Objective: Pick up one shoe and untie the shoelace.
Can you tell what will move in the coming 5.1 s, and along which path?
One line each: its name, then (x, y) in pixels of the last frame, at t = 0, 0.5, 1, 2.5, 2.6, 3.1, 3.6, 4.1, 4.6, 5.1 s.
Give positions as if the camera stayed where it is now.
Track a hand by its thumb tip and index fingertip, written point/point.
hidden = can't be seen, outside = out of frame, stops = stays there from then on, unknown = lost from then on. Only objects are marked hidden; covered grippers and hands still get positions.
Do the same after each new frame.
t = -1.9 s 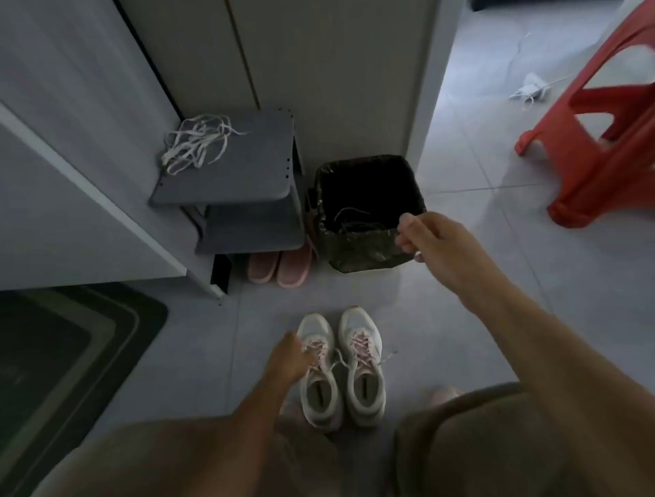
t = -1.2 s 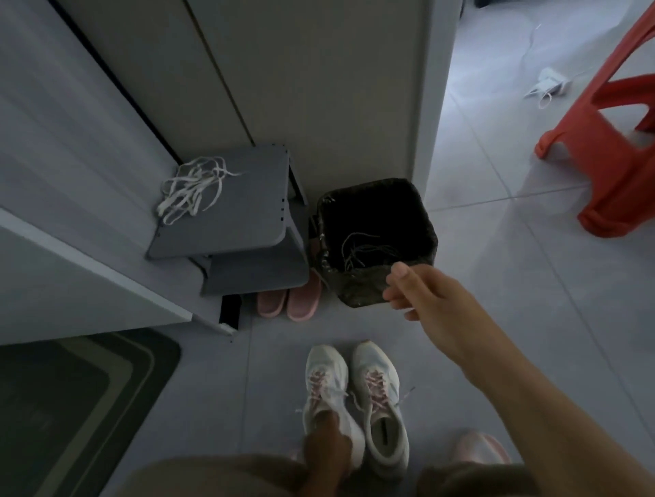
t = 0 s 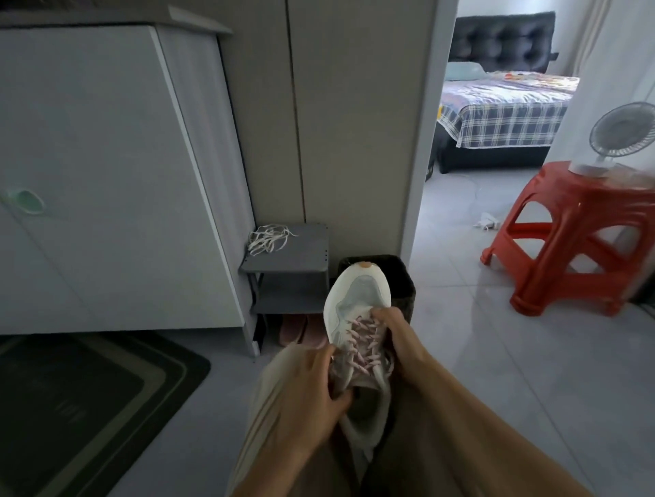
pink patterned shoelace: (363, 343) (360, 331) (354, 328) (356, 328) (357, 326) (361, 329) (357, 324) (357, 324) (363, 325) (355, 321)
left hand: (362, 380)/(342, 333) (366, 356)/(361, 349) (354, 354)/(354, 353) (344, 351)/(347, 359) (346, 353)/(350, 357) (330, 339)/(332, 346) (351, 332)/(348, 341) (348, 338)/(333, 327) (353, 356)/(344, 345) (349, 350)/(346, 340)
right hand: (363, 307)/(363, 315) (390, 320)/(384, 315) (354, 359)/(352, 348) (360, 352)/(355, 348) (356, 351)/(349, 341) (384, 340)/(384, 352) (368, 337)/(365, 342) (365, 344)/(366, 336) (394, 326)/(390, 331) (366, 341)/(368, 336)

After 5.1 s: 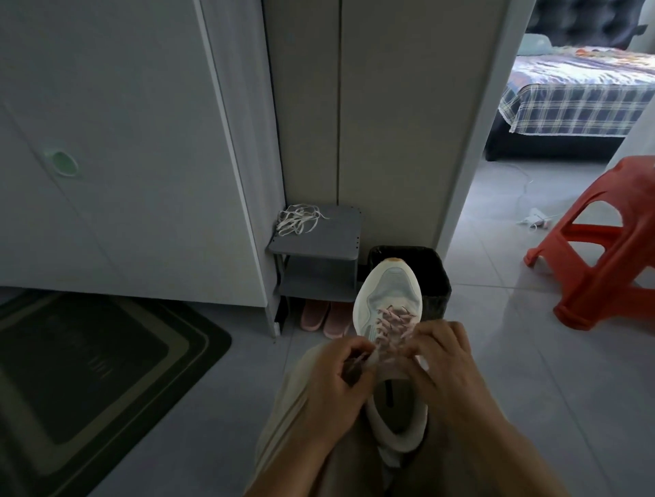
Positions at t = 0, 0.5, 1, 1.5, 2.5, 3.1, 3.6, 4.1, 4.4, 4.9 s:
white sneaker: (391, 351) (393, 353) (398, 351) (391, 353) (396, 354) (391, 352) (396, 343) (354, 314) (368, 322) (402, 321)
pink patterned shoelace: (394, 328) (394, 333) (402, 323) (390, 331) (397, 321) (393, 330) (401, 322) (359, 303) (371, 308) (400, 302)
left hand: (386, 362)/(382, 349) (387, 365)/(383, 354) (411, 354)/(399, 350) (375, 338)/(374, 328) (412, 366)/(407, 349) (357, 323)/(330, 304) (386, 354)/(384, 343) (355, 340)/(351, 334) (358, 349)/(356, 337) (384, 337)/(383, 326)
right hand: (405, 353)/(408, 347) (415, 343)/(424, 347) (414, 351)/(415, 354) (409, 355)/(412, 356) (413, 357)/(416, 357) (409, 348)/(399, 341) (408, 350)/(415, 351) (358, 330)/(361, 337) (416, 323)/(420, 321) (379, 347)/(385, 330)

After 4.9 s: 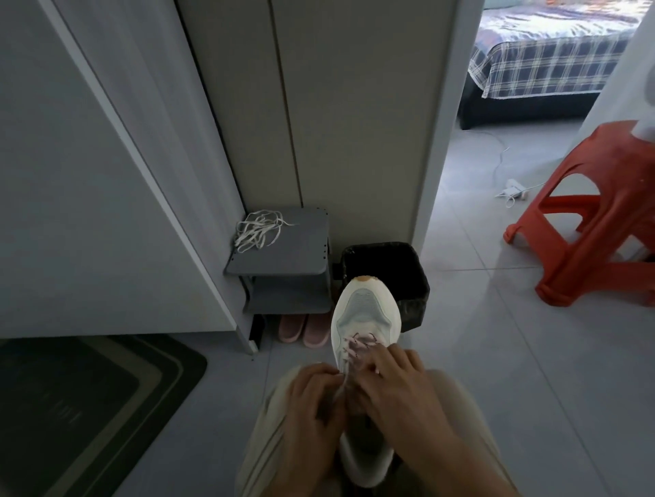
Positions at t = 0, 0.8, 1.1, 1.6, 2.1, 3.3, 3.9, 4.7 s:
white sneaker: (365, 369) (340, 379) (348, 379) (343, 381) stops
pink patterned shoelace: (362, 345) (343, 353) (353, 351) (344, 347) (343, 354) (335, 357) (346, 354) (347, 351)
left hand: (347, 393)/(345, 377) (330, 372)/(332, 371) (352, 361)/(353, 347) (339, 363)/(337, 359) (324, 365)/(323, 367) (289, 348)/(288, 357) (312, 372)/(325, 369) (313, 390)/(323, 373)
right hand: (342, 404)/(346, 384) (349, 379)/(362, 370) (360, 374)/(364, 360) (341, 363)/(340, 348) (356, 374)/(356, 376) (357, 385)/(356, 373) (356, 379)/(360, 371) (362, 380)/(360, 371)

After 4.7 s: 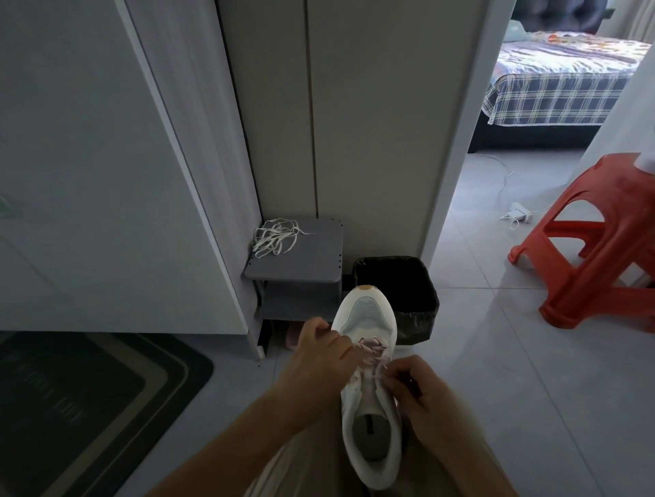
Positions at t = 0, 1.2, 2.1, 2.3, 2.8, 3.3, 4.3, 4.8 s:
white sneaker: (368, 383) (369, 383) (370, 381) (372, 387) (372, 398) (372, 397) (367, 389) (369, 391)
pink patterned shoelace: (372, 355) (372, 353) (368, 353) (373, 363) (374, 375) (374, 374) (369, 364) (372, 369)
left hand: (338, 390)/(350, 374) (359, 370)/(368, 371) (366, 375)/(343, 345) (362, 388)/(349, 397) (362, 411)/(361, 412) (358, 414)/(359, 410) (355, 410)/(353, 411) (354, 415)/(353, 413)
right hand: (386, 382)/(384, 374) (385, 366)/(381, 373) (391, 381)/(378, 372) (393, 391)/(384, 381) (374, 383)/(378, 383) (376, 413)/(380, 387) (373, 428)/(378, 400) (385, 393)/(388, 374)

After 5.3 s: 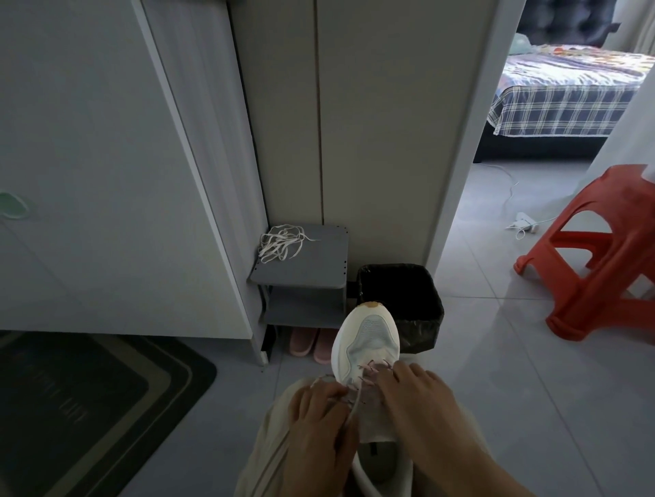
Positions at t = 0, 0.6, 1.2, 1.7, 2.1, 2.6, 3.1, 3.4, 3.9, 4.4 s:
left hand: (357, 417)/(356, 418) (361, 424)/(363, 423) (353, 426)/(357, 424) (351, 422)/(354, 418) (359, 415)/(355, 423) (384, 405)/(379, 387) (382, 377)/(385, 369) (341, 382)/(338, 388) (376, 389)/(375, 400) (382, 394)/(381, 379)
right hand: (369, 383)/(364, 356) (401, 420)/(405, 401) (382, 412)/(394, 425) (404, 420)/(416, 428) (405, 388)/(407, 363) (382, 419)/(388, 407) (372, 405)/(377, 390) (411, 387)/(411, 390) (379, 374)/(380, 363) (382, 404)/(384, 385)

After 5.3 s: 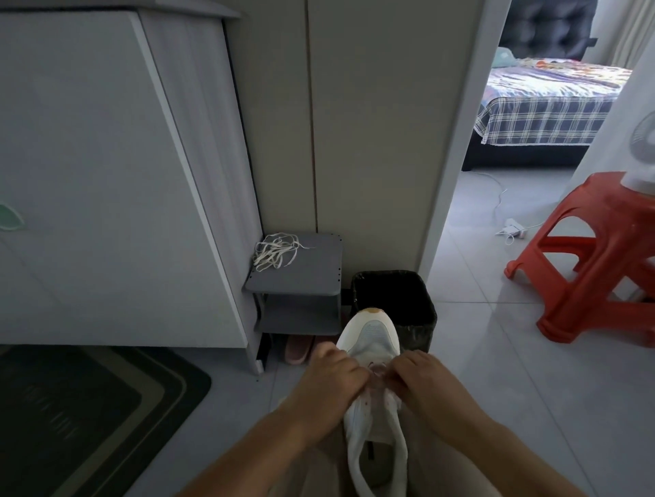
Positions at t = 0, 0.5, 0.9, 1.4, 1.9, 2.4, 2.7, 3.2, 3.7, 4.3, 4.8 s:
white sneaker: (372, 400) (371, 399) (372, 381) (367, 394) (373, 397) (371, 403) (373, 405) (376, 407) (372, 404) (375, 400) (369, 399)
left hand: (364, 389)/(365, 397) (313, 377)/(316, 376) (359, 398)/(356, 401) (343, 376)/(337, 385) (382, 384)/(389, 381) (369, 397)/(371, 399) (384, 387)/(386, 379) (388, 378)/(391, 364) (384, 373)/(385, 366) (378, 394)/(354, 358) (369, 401)/(345, 373)
right hand: (380, 367)/(377, 366) (419, 388)/(420, 378) (393, 371)/(405, 385) (443, 363)/(450, 383) (374, 389)/(363, 391) (393, 382)/(405, 385) (376, 391)/(391, 378) (394, 384)/(392, 393) (373, 390)/(383, 391) (378, 369)/(377, 369) (353, 400)/(352, 368)

